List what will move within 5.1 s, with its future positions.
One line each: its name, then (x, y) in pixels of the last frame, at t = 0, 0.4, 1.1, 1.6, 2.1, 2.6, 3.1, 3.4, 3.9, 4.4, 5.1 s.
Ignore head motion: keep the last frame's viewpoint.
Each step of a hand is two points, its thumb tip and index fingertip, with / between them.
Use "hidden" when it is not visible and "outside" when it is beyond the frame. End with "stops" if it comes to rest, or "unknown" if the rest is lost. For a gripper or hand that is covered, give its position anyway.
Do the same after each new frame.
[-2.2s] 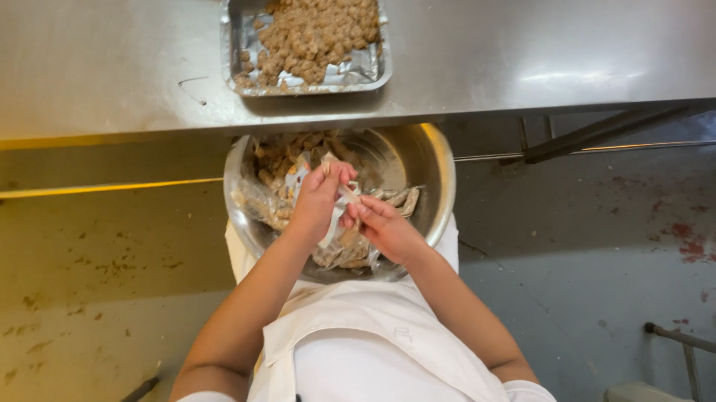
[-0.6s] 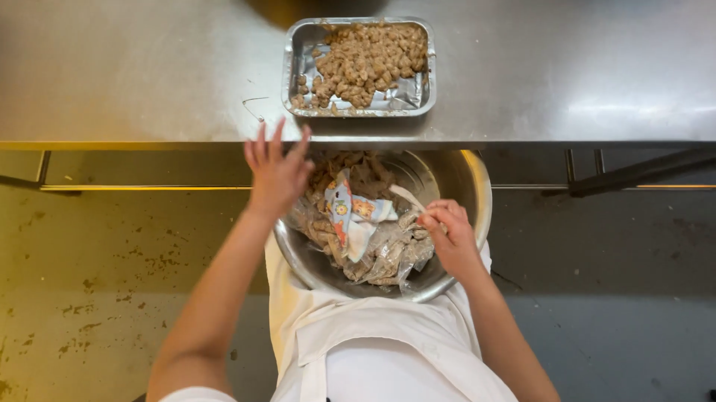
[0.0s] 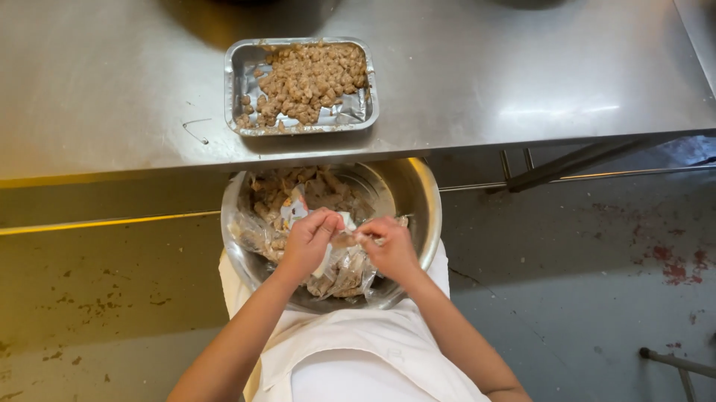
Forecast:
white patterned cloth: (304, 214) (304, 214) (304, 214) (304, 214) (354, 253) (308, 238) (274, 212) stops
plastic-wrapped candy stick: (349, 232) (354, 233) (345, 242) (350, 247) (358, 235) (305, 261) hidden hidden hidden hidden hidden
plastic-wrapped candy stick: hidden hidden hidden hidden hidden hidden hidden (383, 214) (360, 234) (357, 260) (353, 232)
left hand: (336, 215)/(343, 228) (351, 242)/(348, 234) (341, 246)/(339, 240) (349, 247)/(348, 250) (356, 238)/(354, 226) (310, 218)/(305, 198) (275, 132)/(262, 83) (332, 258)/(331, 257) (353, 205)/(354, 195) (311, 184)/(319, 197) (353, 231)/(363, 219)
right hand: (355, 238)/(354, 235) (357, 232)/(349, 229) (347, 242)/(346, 234) (358, 250)/(351, 254) (359, 236)/(355, 241) (355, 237)/(347, 241) (378, 227)/(357, 223) (389, 231)/(389, 224) (361, 226)/(350, 230) (361, 251)/(357, 262) (357, 241)/(353, 254)

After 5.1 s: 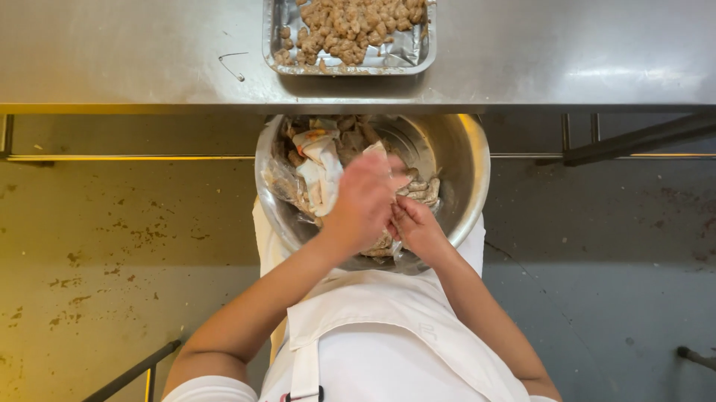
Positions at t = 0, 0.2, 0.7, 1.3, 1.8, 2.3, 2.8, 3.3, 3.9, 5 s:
white patterned cloth: (319, 168) (319, 168) (319, 168) (319, 168) (319, 168) (319, 168) (319, 168) (356, 181) (312, 134) (317, 165)
plastic-wrapped candy stick: (392, 195) (402, 213) (466, 179) (384, 186) (380, 177) (375, 201) (385, 205) (386, 198) (372, 172) hidden
left hand: (393, 194)/(406, 182) (391, 209)/(398, 187) (335, 60)/(329, 64) (384, 188)/(393, 193) (372, 172)/(371, 158) (372, 206)/(368, 202) (379, 208)/(379, 207) (359, 178)/(359, 165) (349, 172)/(325, 133) (370, 134)/(376, 154)
right hand: (394, 205)/(389, 218) (397, 204)/(388, 210) (481, 203)/(474, 216) (377, 180)/(373, 173) (386, 184)/(383, 173) (380, 205)/(380, 196) (386, 205)/(380, 202) (389, 187)/(380, 192) (380, 179)/(370, 178) (397, 189)/(389, 195)

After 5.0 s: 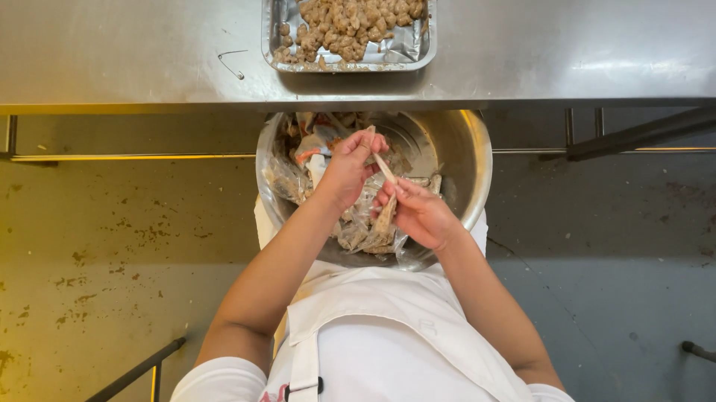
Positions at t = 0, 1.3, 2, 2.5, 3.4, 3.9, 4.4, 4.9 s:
plastic-wrapped candy stick: (390, 185) (385, 195) (403, 185) (411, 171) (389, 172) (388, 178) (381, 199) (396, 207)
left hand: (368, 131)/(374, 152) (388, 167)/(398, 185) (246, 109)/(243, 88) (378, 174)/(381, 180) (393, 197)/(403, 206) (383, 192)/(383, 181) (375, 201)/(376, 194) (381, 208)/(379, 206)
right hand: (395, 187)/(387, 192) (390, 186)/(374, 181) (401, 184)/(395, 183) (399, 168)/(394, 165) (400, 165)/(398, 167) (389, 186)/(389, 182) (384, 198)/(391, 191) (386, 202)/(387, 188)

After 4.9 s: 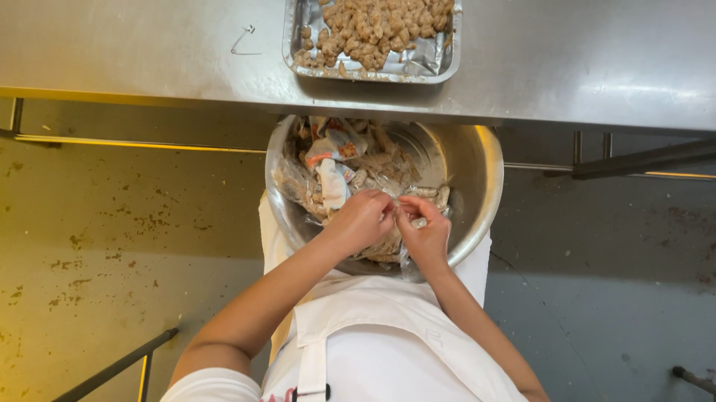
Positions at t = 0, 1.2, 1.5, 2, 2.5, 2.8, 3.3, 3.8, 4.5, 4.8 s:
white patterned cloth: (330, 168) (357, 179) (380, 186) (393, 192) stops
plastic-wrapped candy stick: (405, 217) (383, 186) (371, 204) (446, 168) hidden hidden hidden hidden hidden hidden
plastic-wrapped candy stick: hidden hidden hidden (445, 203) (455, 190) (419, 198) (413, 219) (425, 207) (397, 194) (384, 205)
left hand: (390, 216)/(388, 215) (337, 172)/(338, 166) (368, 214)/(377, 194) (408, 182)/(429, 160) unknown
right hand: (395, 211)/(398, 198) (366, 196)/(359, 197) (435, 219)/(423, 214) (447, 202)/(442, 199) (468, 179)/(451, 185) (423, 194)/(411, 195) (409, 201)/(402, 214) (430, 216)/(424, 226) (400, 184)/(398, 186) (399, 182)/(396, 185)

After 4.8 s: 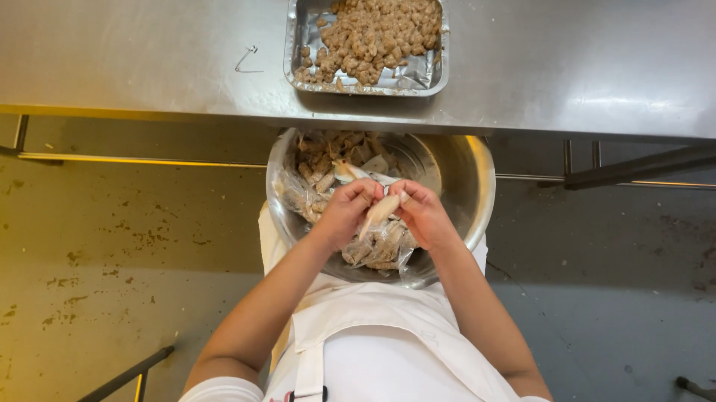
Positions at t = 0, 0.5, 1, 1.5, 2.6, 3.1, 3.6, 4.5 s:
white patterned cloth: (364, 175) (364, 175) (364, 175) (402, 193) (346, 161) stops
plastic-wrapped candy stick: (381, 210) (382, 212) (392, 225) (435, 219) hidden hidden hidden hidden
plastic-wrapped candy stick: hidden hidden hidden hidden hidden (403, 203) (402, 198) (373, 194)
left hand: (375, 189)/(378, 200) (382, 220)/(380, 220) (390, 229)/(389, 225) (405, 190)/(405, 183) (364, 81)/(354, 43) (410, 169)/(420, 182) (373, 145)/(377, 138) (352, 151)/(360, 165)
right hand: (395, 188)/(393, 191) (387, 220)/(386, 217) (392, 228)/(397, 220) (439, 209)/(429, 209) (414, 246)/(412, 245) (412, 191)/(402, 187) (408, 212)/(400, 220) (393, 211)/(386, 225)

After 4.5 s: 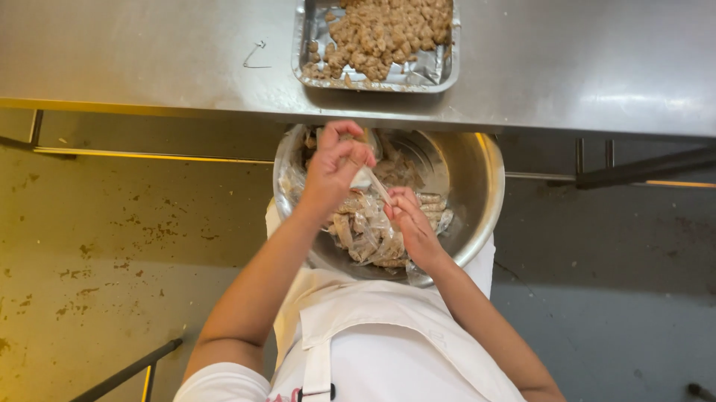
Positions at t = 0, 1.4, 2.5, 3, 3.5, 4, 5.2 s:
white patterned cloth: (360, 168) (360, 168) (360, 168) (360, 168) (360, 168) (381, 171) (357, 169)
plastic-wrapped candy stick: (380, 189) (419, 175) (403, 206) (397, 213) (404, 206) (396, 186) hidden
left hand: (360, 145)/(367, 160) (339, 126)/(350, 117) (399, 208)/(399, 202) (391, 214)/(390, 211) (401, 207)/(399, 206) (395, 187)/(393, 166) (410, 197)/(408, 182)
right hand: (400, 206)/(393, 221) (412, 182)/(410, 192) (403, 205)/(402, 201) (397, 211)/(403, 204) (402, 213)/(395, 206) (400, 188)/(394, 186) (419, 184)/(413, 183)

